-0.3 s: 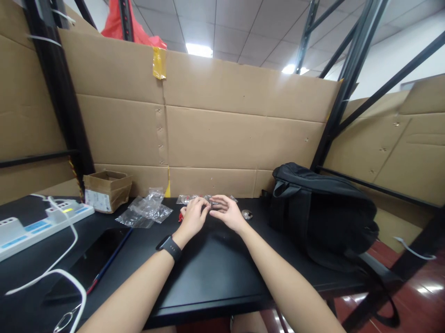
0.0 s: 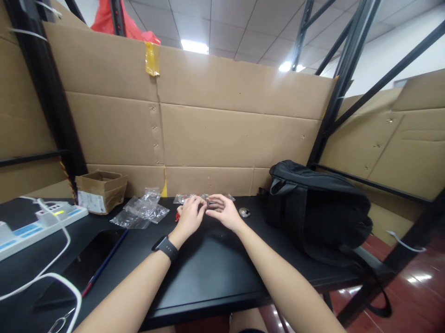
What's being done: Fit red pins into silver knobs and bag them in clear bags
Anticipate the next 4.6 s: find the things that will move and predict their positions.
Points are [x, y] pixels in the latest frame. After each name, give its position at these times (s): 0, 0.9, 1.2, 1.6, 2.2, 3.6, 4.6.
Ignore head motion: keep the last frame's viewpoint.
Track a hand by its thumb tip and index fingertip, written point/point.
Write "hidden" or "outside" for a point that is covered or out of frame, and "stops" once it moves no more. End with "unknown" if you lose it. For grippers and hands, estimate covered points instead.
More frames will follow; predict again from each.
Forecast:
silver knob: [207, 202] [208, 207] [208, 208] [212, 216] [217, 214] [224, 220] [224, 220]
small clear plastic bag: [206, 200] [208, 205] [207, 206] [209, 211] [151, 195] [151, 204] [151, 204]
small clear bag with parts: hidden hidden hidden hidden hidden [186, 198] [208, 202]
left hand: [205, 205]/[206, 206] [210, 208]/[210, 209] [211, 207]/[212, 211] [212, 215]/[213, 212] [172, 206]/[174, 199] [190, 207]/[193, 209] [210, 206]/[210, 205]
right hand: [208, 214]/[210, 199] [210, 209]/[210, 209] [211, 207]/[210, 207] [214, 208]/[212, 210] [220, 208]/[219, 210] [246, 216]/[240, 207] [208, 214]/[211, 197]

